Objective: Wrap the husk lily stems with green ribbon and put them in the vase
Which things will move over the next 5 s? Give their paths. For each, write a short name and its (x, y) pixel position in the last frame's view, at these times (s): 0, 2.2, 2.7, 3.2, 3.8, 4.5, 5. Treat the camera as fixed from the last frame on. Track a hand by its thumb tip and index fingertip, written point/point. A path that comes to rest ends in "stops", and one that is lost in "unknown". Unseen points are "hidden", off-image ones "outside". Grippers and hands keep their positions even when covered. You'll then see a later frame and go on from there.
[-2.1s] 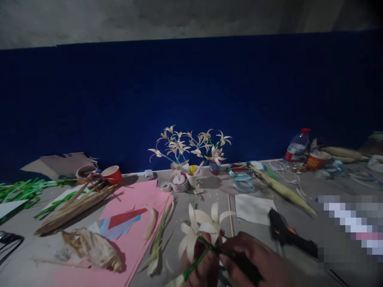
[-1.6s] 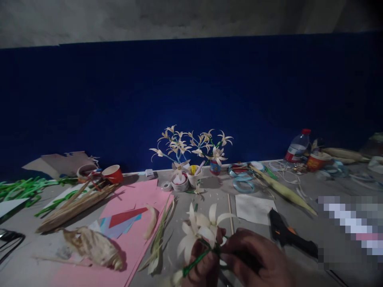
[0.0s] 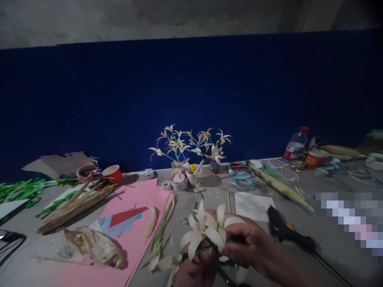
bunch of husk lilies with green stems: (205, 237) (205, 233) (200, 237) (198, 240) (196, 241) (193, 237) (196, 243)
green ribbon: (233, 241) (235, 254) (236, 247) (229, 246) (229, 244) (225, 246) (229, 246)
right hand: (216, 251)/(228, 263) (218, 250)/(230, 261) (215, 250)/(230, 260) (213, 250)/(232, 261) (212, 247)/(231, 258) (216, 248)/(227, 261) (211, 252)/(218, 257)

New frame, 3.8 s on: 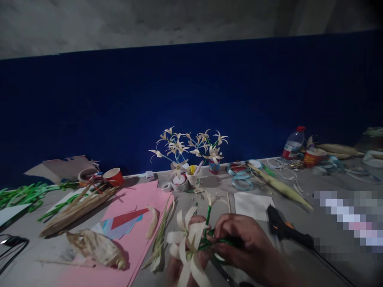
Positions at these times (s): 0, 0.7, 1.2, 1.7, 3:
bunch of husk lilies with green stems: (195, 239) (193, 235) (195, 241) (197, 234) (202, 222)
left hand: (204, 247)/(205, 245) (206, 239)/(205, 241) (209, 243)/(210, 237) (208, 240)/(203, 238) (202, 231)/(196, 227)
right hand: (211, 244)/(229, 255) (214, 245)/(225, 257) (210, 249)/(216, 254) (207, 243)/(214, 244) (214, 231)/(212, 227)

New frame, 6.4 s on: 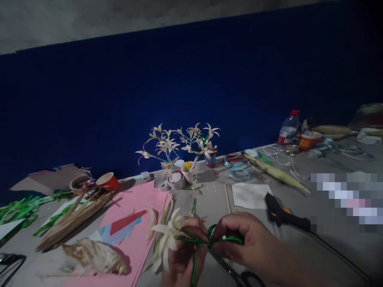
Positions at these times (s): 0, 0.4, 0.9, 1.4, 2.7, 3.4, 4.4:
bunch of husk lilies with green stems: (184, 238) (183, 237) (187, 226) (183, 228) (186, 229) (188, 228) (189, 226)
green ribbon: (226, 238) (226, 241) (216, 232) (215, 231) (226, 240) (231, 237) (223, 248)
left hand: (202, 244)/(202, 245) (204, 244)/(205, 244) (204, 235)/(204, 234) (198, 235)/(199, 227) (200, 242)/(200, 232) (204, 244)/(202, 233) (202, 235)/(199, 226)
right hand: (214, 248)/(213, 249) (211, 253)/(214, 255) (219, 236)/(217, 249) (218, 237)/(214, 251) (213, 246)/(208, 237) (219, 245)/(223, 242) (220, 239)/(217, 248)

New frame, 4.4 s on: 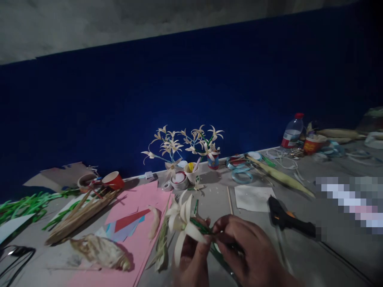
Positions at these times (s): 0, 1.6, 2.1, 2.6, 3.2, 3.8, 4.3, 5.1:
green ribbon: (225, 247) (234, 253) (232, 242) (232, 244) (232, 240) (230, 240) (231, 240) (234, 260)
left hand: (205, 234)/(201, 225) (207, 235)/(203, 229) (209, 236)/(211, 239) (204, 231)/(203, 226) (204, 235)/(200, 231) (206, 235)/(202, 223) (206, 236)/(202, 219) (203, 230)/(205, 220)
right hand: (222, 238)/(219, 247) (213, 241)/(226, 238) (215, 246)/(226, 241) (218, 240)/(218, 247) (215, 248)/(226, 239) (213, 245)/(223, 238) (214, 247)/(226, 240) (212, 244)/(224, 237)

